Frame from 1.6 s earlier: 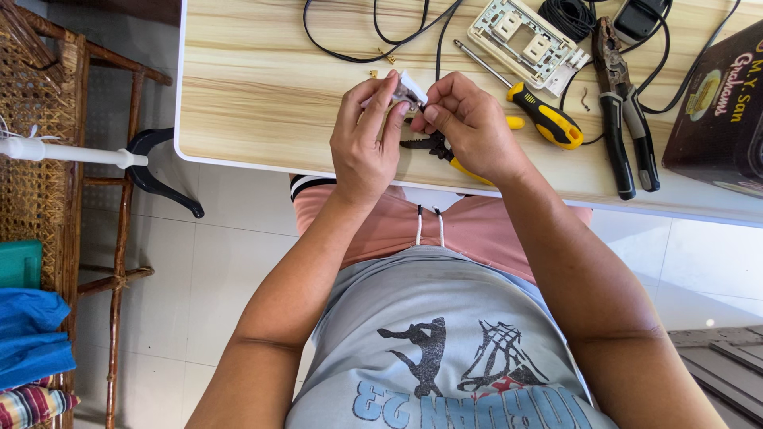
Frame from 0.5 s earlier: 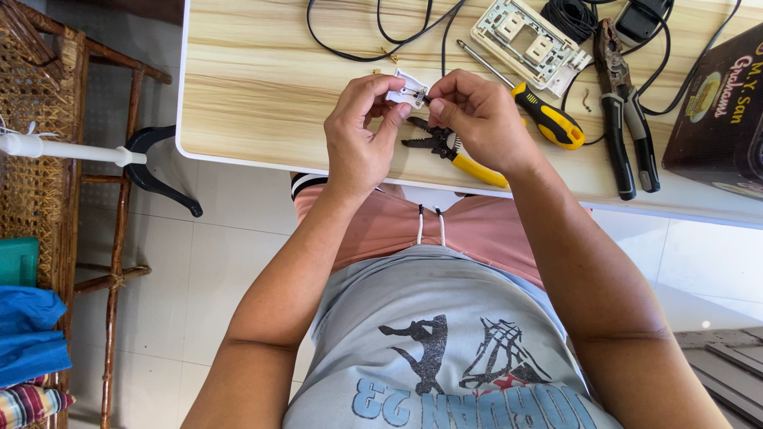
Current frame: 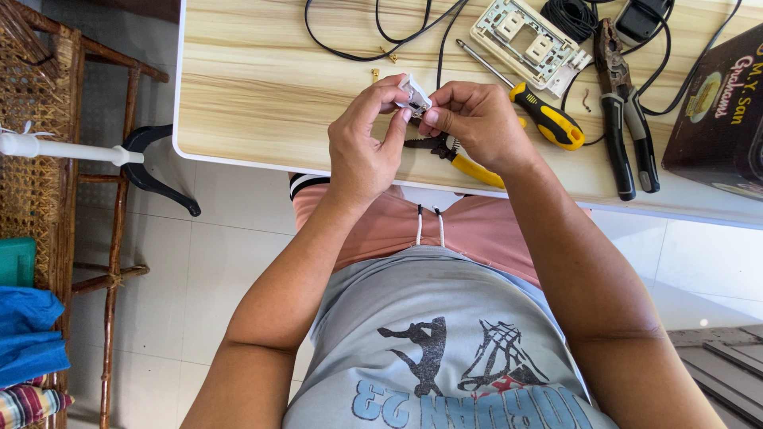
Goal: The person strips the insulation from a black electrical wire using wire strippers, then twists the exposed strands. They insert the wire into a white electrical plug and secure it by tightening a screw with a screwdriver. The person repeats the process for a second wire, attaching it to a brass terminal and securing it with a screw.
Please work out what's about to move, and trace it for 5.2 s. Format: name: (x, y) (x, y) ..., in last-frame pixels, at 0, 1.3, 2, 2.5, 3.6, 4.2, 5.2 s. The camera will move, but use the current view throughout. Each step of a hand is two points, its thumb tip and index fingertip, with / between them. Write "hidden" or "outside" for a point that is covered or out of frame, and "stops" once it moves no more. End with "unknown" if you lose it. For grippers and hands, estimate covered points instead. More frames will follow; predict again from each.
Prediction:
white electrical plug: (414, 95) (412, 113) (420, 114) (435, 101) (451, 87) (451, 94) (447, 96)
black electrical wire: (441, 52) (459, 44) (458, 30) (462, 35) (460, 24) (462, 31) (461, 31)
brass terminal with screw: (389, 55) (389, 55) (389, 55) (389, 55) (405, 74) (414, 85) (415, 94)
left hand: (408, 108)/(402, 95) (401, 103)/(386, 90) (416, 126)/(408, 104) (432, 139)/(423, 129) (407, 76)/(404, 65) (409, 85)/(412, 80) (416, 97)/(412, 91)
right hand: (427, 115)/(425, 114) (423, 111)/(415, 98) (424, 112)/(420, 106) (433, 83)/(437, 89) (436, 90)/(437, 84) (435, 95)/(438, 90) (431, 96)/(430, 90)

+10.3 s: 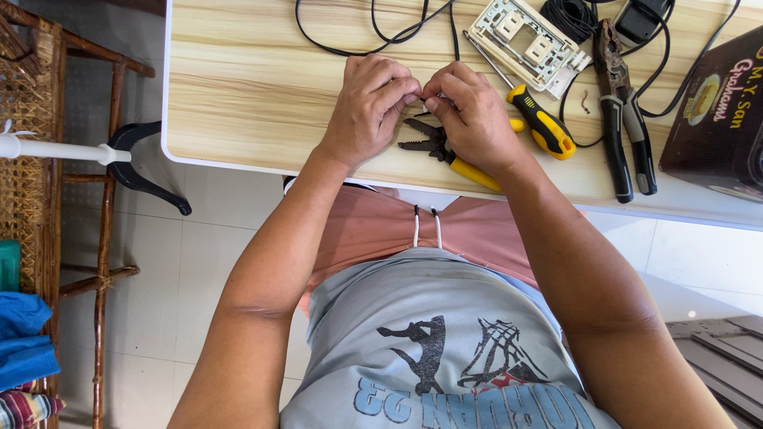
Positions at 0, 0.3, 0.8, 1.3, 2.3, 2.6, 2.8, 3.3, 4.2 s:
left hand: (420, 96)/(417, 92) (418, 95)/(414, 92) (418, 95)/(412, 92) (418, 94)/(411, 89) (405, 112)/(398, 104) (406, 104)/(401, 100) (400, 102)/(401, 101) (402, 102)/(401, 102) (402, 111)/(409, 103)

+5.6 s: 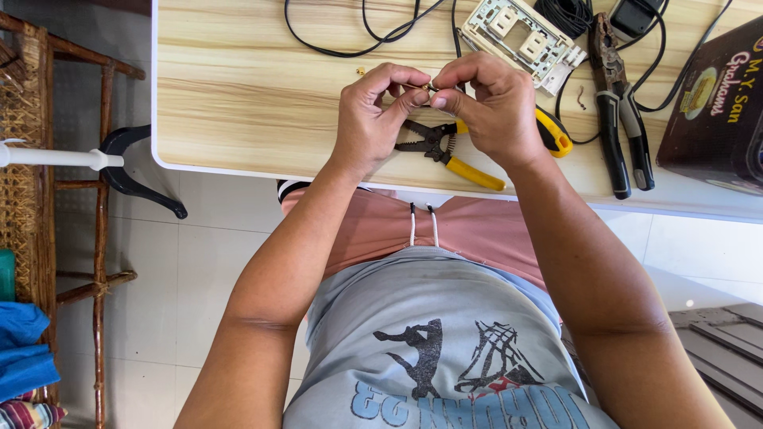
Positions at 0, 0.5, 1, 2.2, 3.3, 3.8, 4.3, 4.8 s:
white electrical plug: hidden hidden hidden (441, 98) (409, 100) (417, 103) stops
black electrical wire: (454, 33) (465, 22) (476, 17) (461, 47) (433, 50) stops
brass terminal with screw: (424, 87) (430, 86) (433, 90) (409, 75) (389, 79) (403, 81) (408, 83) (411, 85)
left hand: (429, 93)/(427, 81) (439, 102)/(431, 63) (441, 102)/(441, 85) (418, 91)/(418, 89) (401, 94)/(393, 96) (414, 98)/(404, 100) (419, 97)/(409, 99) (422, 98)/(415, 93)
right hand: (424, 95)/(433, 81) (439, 104)/(449, 93) (443, 106)/(451, 93) (643, 142)/(647, 145) (574, 152)/(591, 130) (568, 152)/(588, 129) (565, 152)/(583, 126) (563, 154)/(592, 127)

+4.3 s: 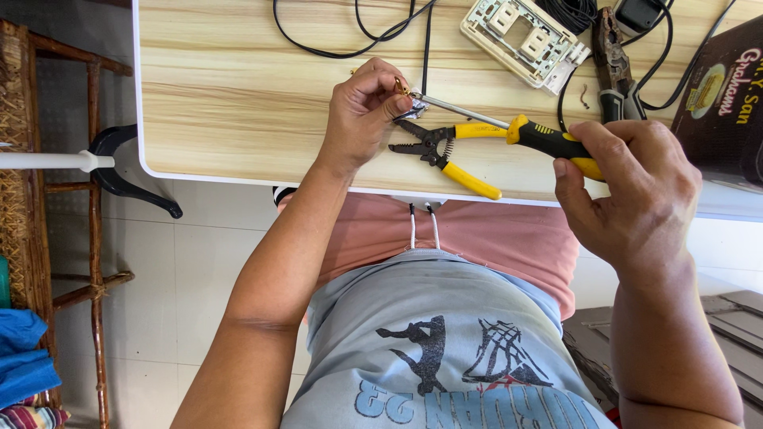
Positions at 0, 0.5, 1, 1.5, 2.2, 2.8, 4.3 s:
yellow and black screwdriver: (533, 135) (537, 131) (543, 128) (539, 129) (534, 133) (534, 139) (514, 149)
left hand: (414, 102)/(404, 103) (417, 102)/(409, 97) (421, 105)/(413, 100) (418, 105)/(411, 100) (422, 107)/(415, 103) (421, 110)/(415, 102) (407, 92)/(409, 88)
right hand: (562, 156)/(580, 130) (560, 157)/(589, 131) (615, 146)/(657, 119) (613, 140)/(624, 142) (610, 138)/(619, 125) (600, 154)/(626, 126) (547, 185)/(565, 162)

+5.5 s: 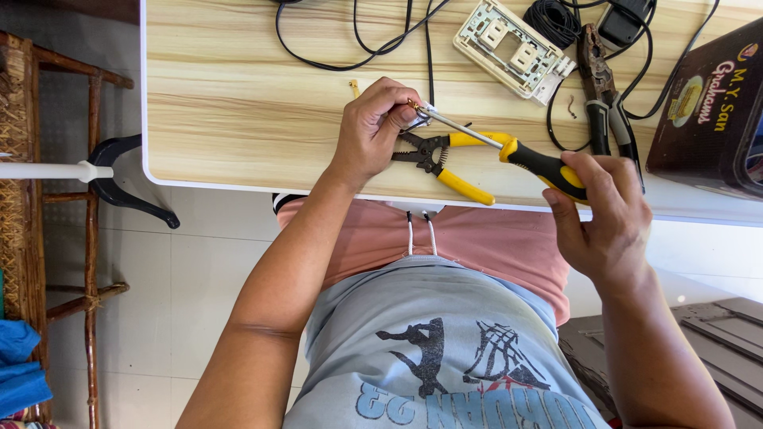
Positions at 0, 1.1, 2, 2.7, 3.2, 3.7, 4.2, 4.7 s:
brass terminal with screw: (412, 104) (405, 96) (405, 100) (405, 102) (406, 96) stops
right hand: (548, 183)/(572, 156) (543, 184)/(567, 158) (541, 184)/(560, 161) (541, 181)/(561, 155) (554, 172)/(553, 161) (552, 171)/(572, 150) stops

